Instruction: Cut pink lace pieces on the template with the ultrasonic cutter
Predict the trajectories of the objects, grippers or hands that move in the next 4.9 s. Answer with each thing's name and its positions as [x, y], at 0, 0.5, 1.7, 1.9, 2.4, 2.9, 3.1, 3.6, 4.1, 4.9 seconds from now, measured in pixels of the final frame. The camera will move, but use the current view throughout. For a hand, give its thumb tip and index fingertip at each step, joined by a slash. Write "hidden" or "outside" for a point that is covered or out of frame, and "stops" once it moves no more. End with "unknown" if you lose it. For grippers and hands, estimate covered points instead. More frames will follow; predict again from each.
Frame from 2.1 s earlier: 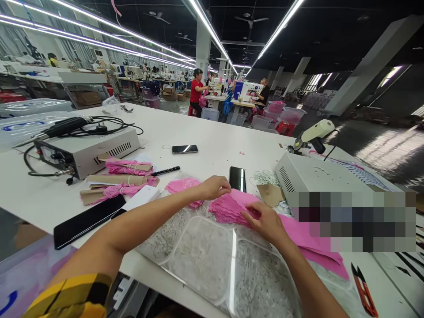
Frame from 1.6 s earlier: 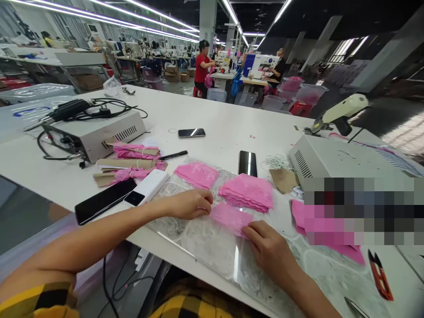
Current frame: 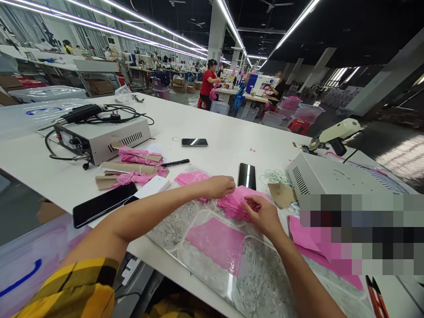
pink lace piece: [241, 197] [237, 199] [279, 268] [285, 272] [282, 275] [279, 273] [279, 273] [279, 273] hidden hidden
plain pink fabric piece: hidden hidden hidden hidden hidden [324, 236] [325, 236] [325, 240] [297, 283] [293, 280]
left hand: [231, 190]/[229, 195] [234, 196]/[232, 194] [257, 269]/[257, 270] [260, 277]/[264, 279] [304, 234]/[300, 229] [305, 231]/[303, 222] [308, 229]/[306, 221] [299, 239]/[293, 241] [277, 269]/[272, 273] [266, 278]/[267, 277]
right hand: [243, 202]/[242, 199] [238, 194]/[236, 197] [326, 306]/[318, 296] [332, 315]/[325, 315] [337, 295]/[331, 294] [340, 279]/[333, 274] [336, 268]/[328, 256] [319, 258]/[312, 253] [323, 309]/[314, 302] [311, 304]/[309, 298]

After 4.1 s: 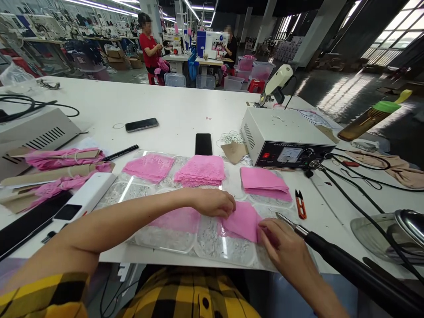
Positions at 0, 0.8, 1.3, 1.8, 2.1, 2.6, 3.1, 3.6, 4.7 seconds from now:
plain pink fabric piece: [243, 221] [241, 220] [243, 219] [246, 221] [246, 220] [245, 221] [258, 223] [231, 208] [229, 206]
left hand: [227, 217]/[223, 222] [221, 228]/[222, 226] [226, 222]/[224, 227] [223, 223]/[217, 230] [222, 224]/[218, 231] [219, 225]/[219, 232] [253, 236]/[250, 229] [263, 230]/[263, 234] [261, 223]/[262, 232]
right hand: [261, 230]/[256, 228] [254, 230]/[254, 227] [253, 231]/[256, 236] [270, 233]/[270, 237] [271, 233]/[271, 238] [271, 233]/[271, 239] [272, 232]/[271, 238] [274, 231]/[269, 235] [271, 230]/[267, 234]

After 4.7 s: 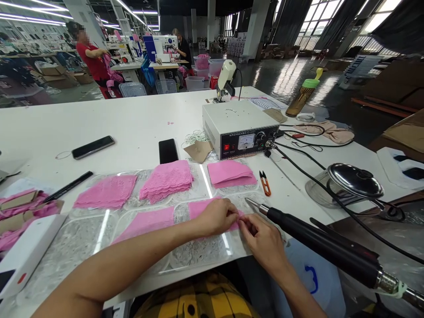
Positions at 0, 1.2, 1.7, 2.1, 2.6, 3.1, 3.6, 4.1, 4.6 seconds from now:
plain pink fabric piece: [202, 209] [214, 220] [168, 230] [139, 241] [142, 241] [142, 239] [145, 240] [155, 223] [155, 223]
left hand: [234, 216]/[236, 224] [214, 200]/[213, 205] [149, 209]/[145, 217] [112, 243]/[114, 247] [111, 248]/[116, 252] [111, 248]/[118, 253] [127, 257]/[141, 243] [148, 258]/[158, 235] [165, 250]/[173, 224]
right hand: [241, 220]/[241, 225] [242, 222]/[241, 218] [188, 238]/[190, 229] [178, 235]/[179, 231] [172, 239]/[172, 243] [170, 241]/[169, 248] [165, 243]/[154, 241] [174, 238]/[167, 228] [176, 230]/[170, 219]

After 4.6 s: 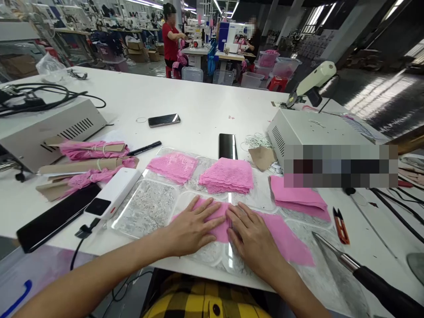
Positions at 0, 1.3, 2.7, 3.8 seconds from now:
black ultrasonic cutter handpiece: [384, 292] outside outside outside
left hand: [216, 238]/[226, 217] [285, 253]/[297, 239] [284, 246]/[294, 234] [284, 247]/[295, 235]
right hand: [232, 226]/[226, 212] [410, 309]/outside outside outside

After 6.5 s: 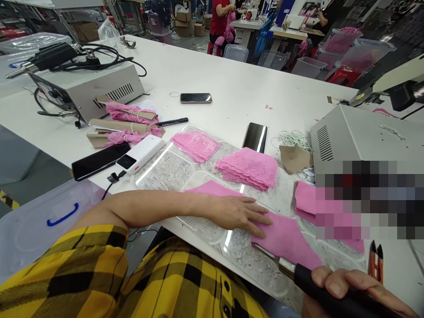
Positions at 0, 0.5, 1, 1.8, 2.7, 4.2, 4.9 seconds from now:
black ultrasonic cutter handpiece: hidden hidden [351, 307] [322, 277] [317, 269] hidden [211, 210]
left hand: [247, 225]/[261, 240] [247, 226]/[262, 242] [245, 212]/[256, 216] [213, 238]/[232, 220] [213, 234]/[233, 219] [175, 196]/[195, 198] [176, 198]/[195, 199]

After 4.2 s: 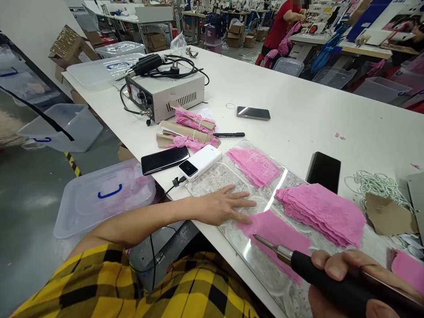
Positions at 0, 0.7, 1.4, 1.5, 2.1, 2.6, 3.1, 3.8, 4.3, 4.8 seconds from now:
black ultrasonic cutter handpiece: hidden [316, 267] [319, 263] [326, 268] [330, 259] [327, 257] [413, 271] [401, 265] [400, 264] outside
left hand: [228, 212]/[250, 223] [230, 216]/[250, 224] [230, 215]/[251, 223] [230, 213]/[251, 222] [226, 214]/[240, 222] [226, 214]/[239, 222] [250, 228]/[262, 227] [256, 235]/[266, 228] [256, 235]/[266, 228] [263, 237]/[275, 231]

